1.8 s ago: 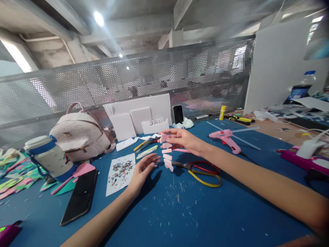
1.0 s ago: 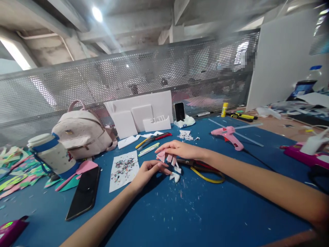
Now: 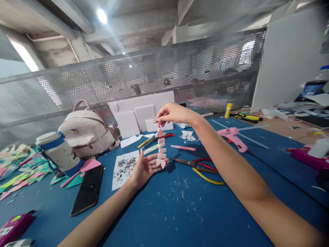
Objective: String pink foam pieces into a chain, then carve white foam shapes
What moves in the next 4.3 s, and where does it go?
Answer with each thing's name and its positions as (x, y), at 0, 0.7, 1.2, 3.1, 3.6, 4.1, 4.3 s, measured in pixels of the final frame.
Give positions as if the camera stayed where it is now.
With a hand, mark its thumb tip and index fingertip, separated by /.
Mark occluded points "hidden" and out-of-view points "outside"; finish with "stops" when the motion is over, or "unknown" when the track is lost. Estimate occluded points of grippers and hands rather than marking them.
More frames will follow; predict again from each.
pink foam chain: (161, 148) (171, 147) (192, 115) (200, 128) (184, 131) stops
left hand: (144, 149)/(163, 156) (148, 150)/(163, 151) (148, 150)/(163, 152) (150, 151)/(164, 153) (156, 156)/(160, 153) (159, 159)/(164, 155) (157, 158)/(162, 154)
right hand: (159, 121)/(157, 125) (166, 118)/(165, 120) (192, 101)/(191, 102) (194, 116)/(196, 112) (101, 185)/(100, 178) (80, 196)/(84, 193) (77, 193)/(83, 176)

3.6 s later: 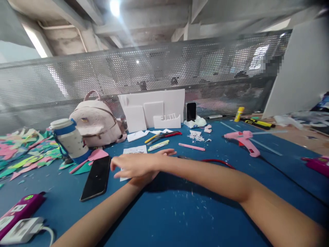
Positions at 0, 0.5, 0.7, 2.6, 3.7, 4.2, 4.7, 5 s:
left hand: (167, 151)/(171, 149) (169, 155)/(174, 152) (168, 154)/(173, 151) (159, 147)/(165, 145) (164, 152)/(170, 148) (164, 152)/(170, 148) (170, 154)/(174, 151) (168, 136)/(171, 135)
right hand: (114, 174)/(112, 167) (91, 182)/(95, 180) (88, 179)/(93, 164) (101, 152)/(105, 149) unknown

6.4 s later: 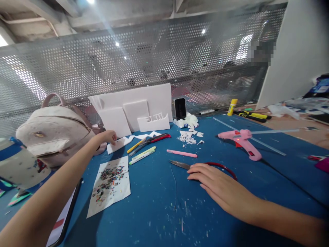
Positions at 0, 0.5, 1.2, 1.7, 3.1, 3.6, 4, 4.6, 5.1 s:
large jagged white foam piece: (148, 136) (148, 136) (148, 136) (150, 135) hidden (147, 130) (144, 129) (136, 128) (171, 228)
left hand: (119, 141)/(119, 139) (116, 143)/(116, 141) (118, 142)/(117, 139) (140, 137)/(141, 133) unknown
right hand: (203, 184)/(188, 181) (202, 184)/(187, 181) (202, 185)/(189, 181) (203, 185)/(188, 181) (204, 186)/(189, 181) (203, 186)/(189, 182) (203, 186)/(189, 182) (203, 186)/(189, 182) (202, 181)/(190, 171)

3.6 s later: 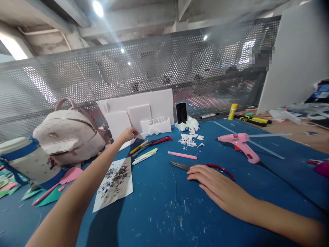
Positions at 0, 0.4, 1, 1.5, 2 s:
large jagged white foam piece: (149, 132) (146, 132) (140, 130) (170, 218) (171, 224)
right hand: (201, 185)/(188, 181) (201, 186)/(188, 182) (201, 185)/(188, 181) (201, 181)/(190, 172) (175, 153)/(169, 150)

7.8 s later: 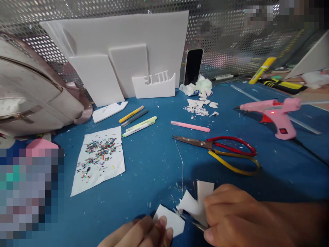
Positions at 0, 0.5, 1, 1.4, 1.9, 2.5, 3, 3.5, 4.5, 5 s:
large jagged white foam piece: hidden hidden hidden (173, 241) outside stops
small V-shaped white foam piece: (197, 202) (201, 202) (199, 205) (199, 205) (199, 205) (199, 205) (200, 208) (196, 199) (166, 157) (156, 131)
red utility knife: hidden (210, 240) (291, 246) outside hidden hidden hidden hidden outside outside

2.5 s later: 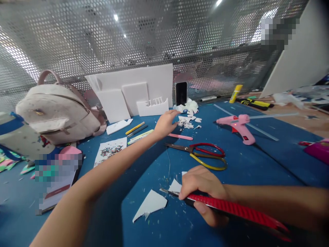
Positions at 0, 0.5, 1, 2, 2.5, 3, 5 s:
small V-shaped white foam piece: (177, 185) (179, 190) (177, 184) (158, 157) (152, 139) stops
red utility knife: (229, 209) (228, 196) (227, 193) (219, 181) (217, 179) (205, 181) hidden
left hand: (181, 122)/(183, 116) (165, 186)/(169, 181) (165, 186)/(173, 176) (147, 150)/(150, 148) (142, 146)/(146, 145) (151, 213)/(148, 195) unknown
right hand: (195, 206)/(181, 200) (196, 193)/(182, 189) (198, 188)/(185, 183) (190, 171)/(181, 169) (187, 169)/(180, 170) (173, 181)/(171, 180) unknown

